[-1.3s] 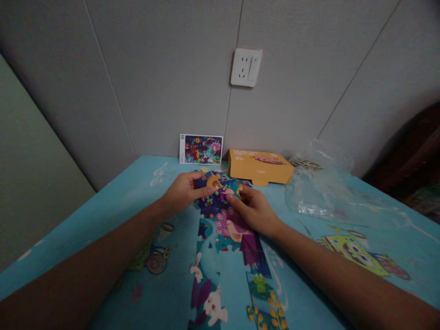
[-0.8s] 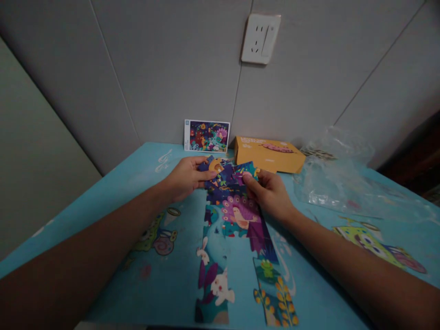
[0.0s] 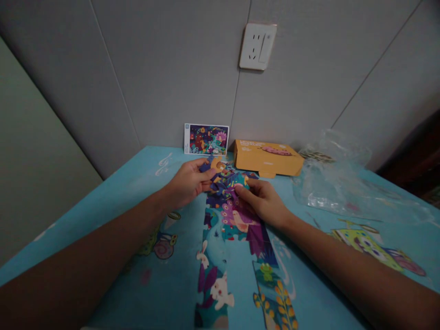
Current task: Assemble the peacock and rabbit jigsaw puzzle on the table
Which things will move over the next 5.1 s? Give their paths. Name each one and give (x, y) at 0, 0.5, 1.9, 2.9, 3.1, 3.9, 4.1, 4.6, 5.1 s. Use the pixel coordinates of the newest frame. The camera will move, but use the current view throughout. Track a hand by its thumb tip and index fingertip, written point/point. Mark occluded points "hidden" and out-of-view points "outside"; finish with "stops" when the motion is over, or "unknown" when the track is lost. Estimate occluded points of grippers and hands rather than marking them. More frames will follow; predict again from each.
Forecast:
dark blue puzzle piece with yellow moon: (214, 167) (228, 186) hidden hidden hidden hidden hidden hidden hidden
teal and purple puzzle piece: (239, 182) (241, 184) (255, 176) hidden hidden hidden hidden hidden hidden
teal pond puzzle piece with rabbit ears: hidden hidden (209, 170) (230, 192) (230, 195) (234, 250) (237, 253) (239, 260) (239, 259)
left hand: (219, 174)/(219, 169) (230, 177)/(232, 186) (208, 171)/(211, 170) (226, 190)/(228, 187) (225, 190)/(227, 188) (223, 237)/(224, 233) (223, 239)/(224, 234) (221, 241)/(226, 237) (220, 242)/(226, 238)
right hand: (235, 188)/(242, 203) (232, 191)/(238, 200) (257, 174)/(269, 174) (235, 193)/(247, 203) (234, 194)/(237, 193) (237, 241)/(260, 239) (238, 241)/(261, 241) (240, 248)/(261, 249) (243, 249)/(262, 247)

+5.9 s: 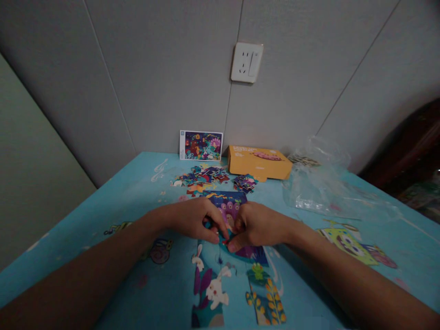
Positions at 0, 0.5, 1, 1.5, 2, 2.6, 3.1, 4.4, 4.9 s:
left hand: (218, 243)/(229, 242) (220, 242)/(229, 244) (219, 236)/(226, 242) (214, 214)/(210, 221) (175, 177)/(175, 179) (178, 179)/(177, 174) (181, 184)/(169, 190) (175, 177)/(172, 174) (194, 182)/(193, 175)
right hand: (232, 251)/(252, 240) (230, 245)/(259, 235) (231, 250)/(252, 244) (235, 230)/(249, 230) (235, 226)/(249, 227) (235, 227)/(249, 229) (234, 228)/(249, 229) (230, 225)/(247, 230) (231, 225)/(247, 228)

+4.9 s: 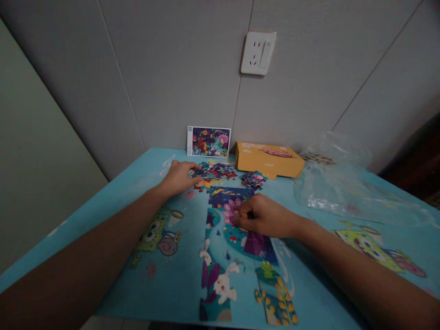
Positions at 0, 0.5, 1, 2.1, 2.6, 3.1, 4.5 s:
blue-purple puzzle piece: (196, 171) (196, 167) (202, 162) hidden hidden hidden hidden
left hand: (202, 180)/(200, 172) (204, 171)/(201, 158) (205, 169)/(205, 150) (201, 177)/(197, 173) (207, 181)/(208, 172) (201, 174)/(204, 168) (204, 187)/(208, 178)
right hand: (239, 223)/(255, 227) (238, 223)/(254, 230) (233, 218)/(243, 225) stops

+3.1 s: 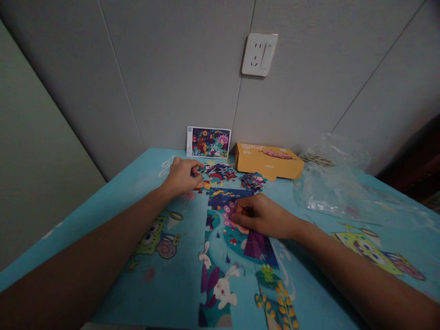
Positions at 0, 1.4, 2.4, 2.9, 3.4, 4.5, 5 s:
orange patterned puzzle piece: (203, 185) (203, 182) (215, 176) hidden hidden hidden hidden
left hand: (200, 175)/(204, 169) (204, 187)/(208, 179) (214, 179)/(215, 174) (229, 199)/(235, 189) (233, 224)/(238, 178) (231, 213)/(237, 178) (224, 195)/(218, 170)
right hand: (233, 218)/(243, 227) (234, 218)/(243, 225) (253, 182)/(255, 177) (256, 183)/(256, 181) (249, 184)/(254, 169) (258, 175)/(257, 177) (253, 187)/(253, 178)

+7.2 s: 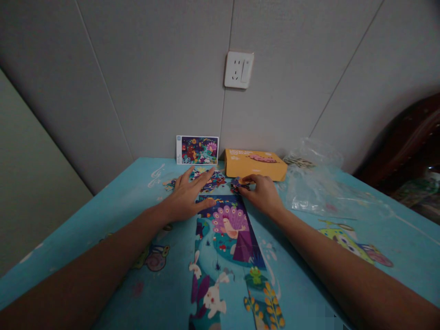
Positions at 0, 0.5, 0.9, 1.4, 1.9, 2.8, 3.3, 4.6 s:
dark blue puzzle piece with yellow moon: (241, 182) (228, 183) (226, 182) (227, 180) (221, 187) (221, 185) (210, 176) hidden
left hand: (217, 202)/(213, 168) (221, 217)/(222, 180) (220, 214)/(220, 180) (220, 213)/(219, 179) (214, 196)/(213, 190) (212, 195)/(212, 189) (205, 186)/(202, 180) (206, 194)/(209, 173)
right hand: (242, 187)/(243, 183) (230, 194)/(230, 176) (231, 194)/(233, 173) (232, 188)/(234, 180) (227, 194)/(227, 186) (228, 194)/(229, 187) (233, 182)/(237, 179) (238, 191)/(239, 187)

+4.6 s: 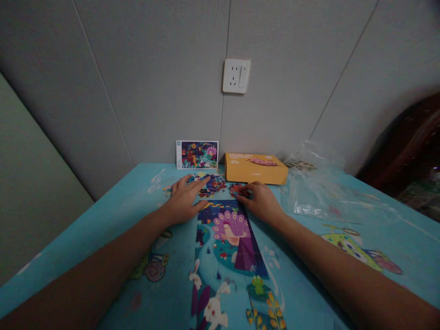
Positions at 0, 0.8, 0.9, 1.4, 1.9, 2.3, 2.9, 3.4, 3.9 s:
puzzle piece with white rabbit body: hidden hidden hidden (171, 172) (220, 205) (222, 210) (224, 240) (234, 315) (236, 313)
left hand: (206, 199)/(209, 177) (175, 194)/(174, 183) (179, 191)/(174, 181) (173, 174)/(173, 176) (219, 201)/(216, 202) (218, 213)/(221, 203) (220, 215)/(216, 221) (216, 250)/(237, 227) (215, 250)/(233, 236)
right hand: (239, 195)/(240, 191) (240, 197)/(238, 191) (240, 197)/(237, 191) (239, 198)/(237, 192) (224, 204)/(228, 206) (224, 202)/(232, 209) (220, 228)/(228, 231) (232, 299)/(238, 294) (233, 297)/(246, 285)

